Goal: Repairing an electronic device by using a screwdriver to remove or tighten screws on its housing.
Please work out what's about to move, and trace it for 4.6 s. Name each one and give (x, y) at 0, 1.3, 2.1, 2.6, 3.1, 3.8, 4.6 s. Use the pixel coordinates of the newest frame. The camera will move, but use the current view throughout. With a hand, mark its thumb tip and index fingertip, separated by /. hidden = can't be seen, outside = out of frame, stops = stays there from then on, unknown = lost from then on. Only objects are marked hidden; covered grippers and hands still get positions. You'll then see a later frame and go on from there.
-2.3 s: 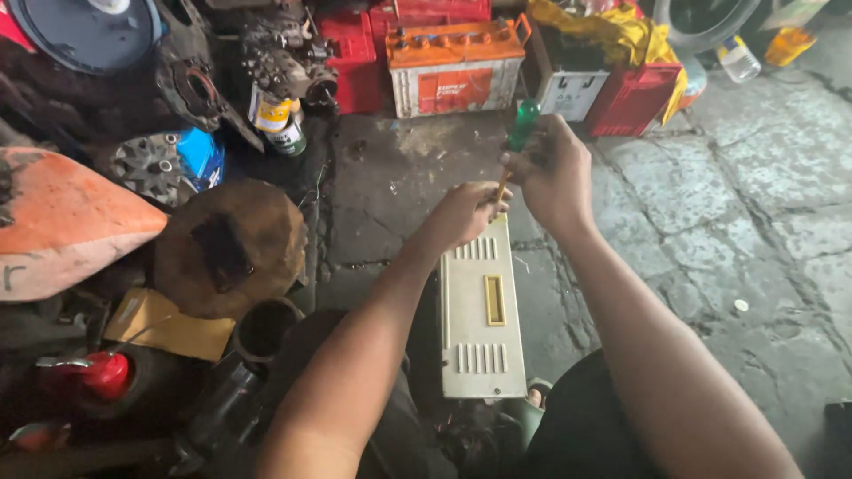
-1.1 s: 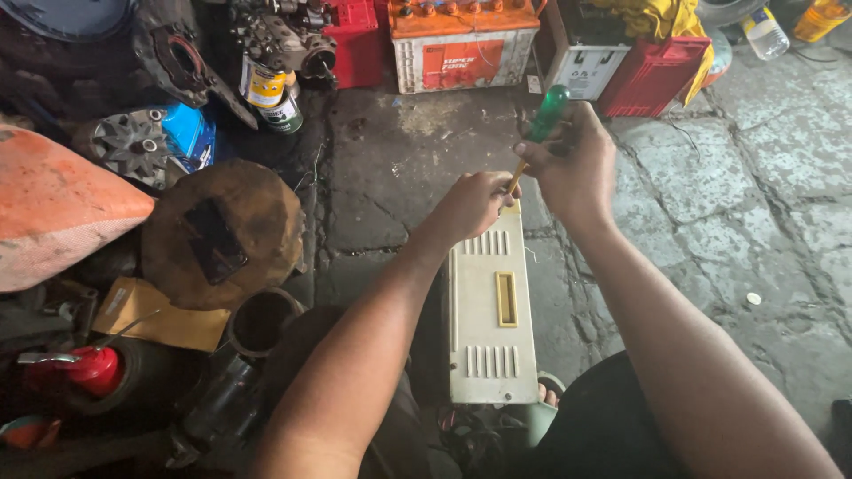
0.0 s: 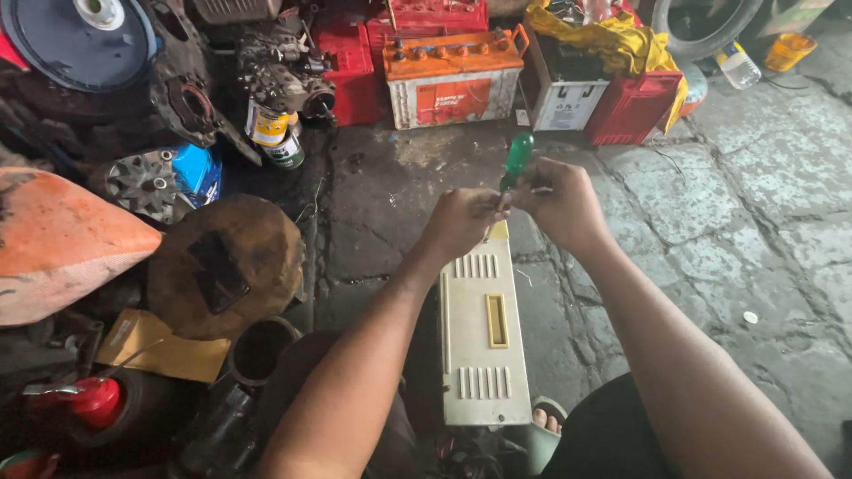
left hand: (505, 215)/(506, 200) (507, 217)/(506, 208) (506, 223)/(507, 213) (510, 228)/(496, 215) (510, 222)/(507, 214) (510, 213)/(510, 216) (507, 230)/(495, 219)
right hand: (508, 198)/(519, 188) (506, 208)/(504, 169) (499, 212)/(503, 171) (502, 213)/(508, 170) (508, 208)/(510, 178) (504, 207)/(502, 202) (501, 212)/(511, 209)

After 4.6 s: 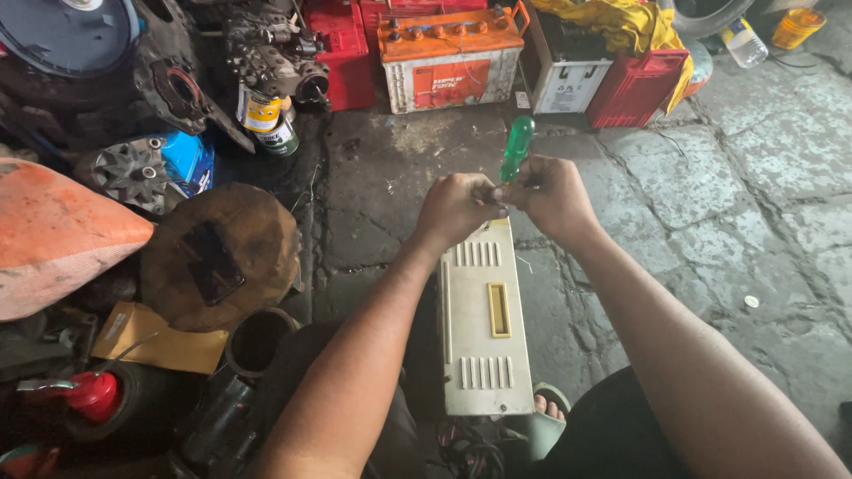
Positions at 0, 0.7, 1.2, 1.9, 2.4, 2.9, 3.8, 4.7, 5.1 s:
left hand: (505, 212)/(492, 202) (502, 202)/(505, 192) (505, 211)/(493, 200) (504, 204)/(510, 190) (501, 202)/(507, 185) (513, 210)/(491, 201) (504, 210)/(500, 198) (504, 210)/(504, 201) (501, 205)/(503, 191)
right hand: (498, 194)/(509, 191) (503, 193)/(499, 182) (496, 199)/(509, 182) (509, 195)/(506, 174) (496, 194)/(505, 179) (491, 200)/(509, 189) (492, 199)/(499, 181) (499, 197)/(499, 174) (498, 192)/(502, 169)

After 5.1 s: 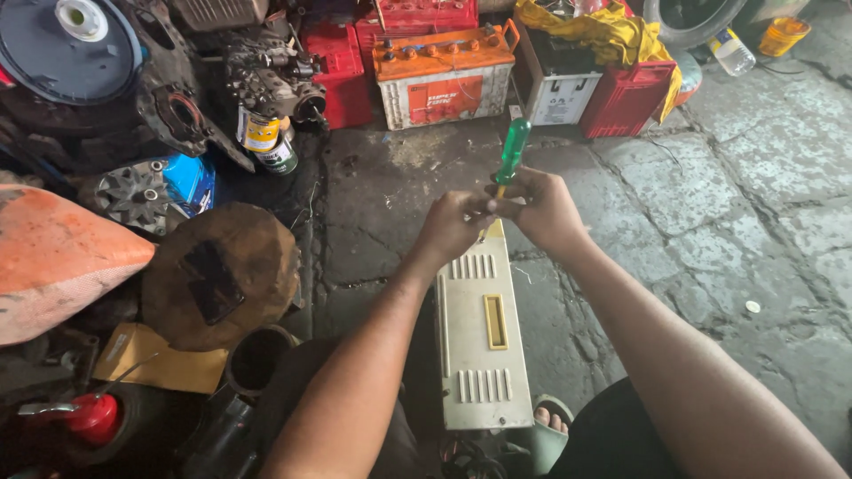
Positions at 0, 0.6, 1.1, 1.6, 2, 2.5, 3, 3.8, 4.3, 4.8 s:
right hand: (491, 204)/(494, 182) (502, 198)/(504, 177) (494, 201)/(499, 185) (501, 197)/(499, 195) (498, 198)/(501, 184) (506, 195)/(504, 183) (498, 199)/(505, 177) stops

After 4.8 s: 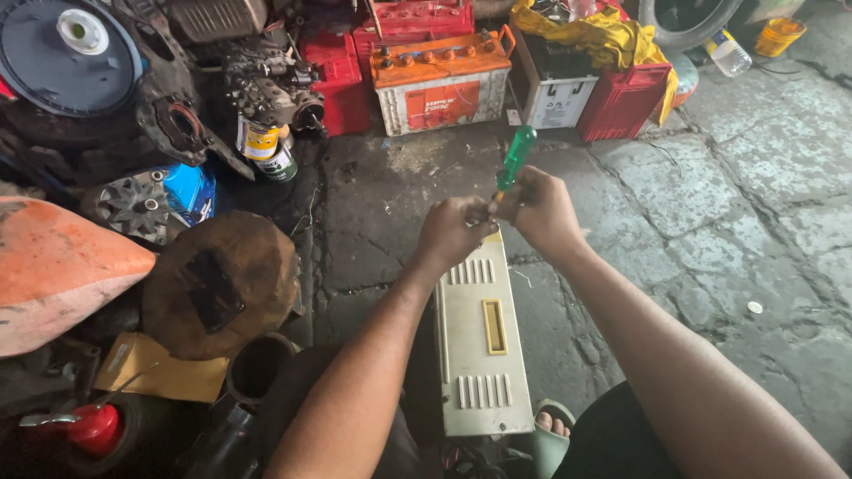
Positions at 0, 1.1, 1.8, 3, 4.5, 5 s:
right hand: (495, 207)/(500, 183) (497, 208)/(507, 194) (496, 209)/(507, 205) (492, 207)/(496, 200) (496, 209)/(504, 196) (505, 206)/(506, 202)

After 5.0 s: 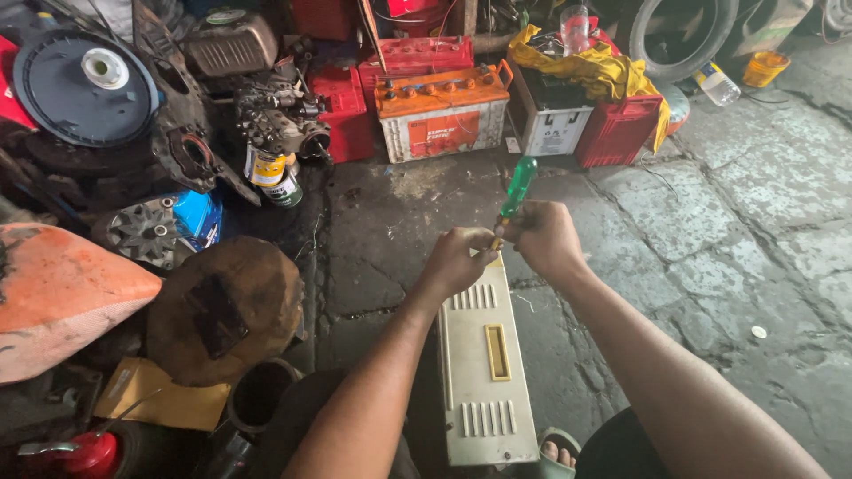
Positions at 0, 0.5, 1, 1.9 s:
green-handled screwdriver: (507, 210) (504, 211) (513, 215) (525, 205)
left hand: (498, 252)/(499, 240) (501, 253)/(490, 242) (481, 268)/(482, 258) (479, 269)/(482, 266)
right hand: (501, 230)/(501, 225) (492, 232)/(497, 225) (508, 228)/(501, 210) (516, 221)/(511, 197)

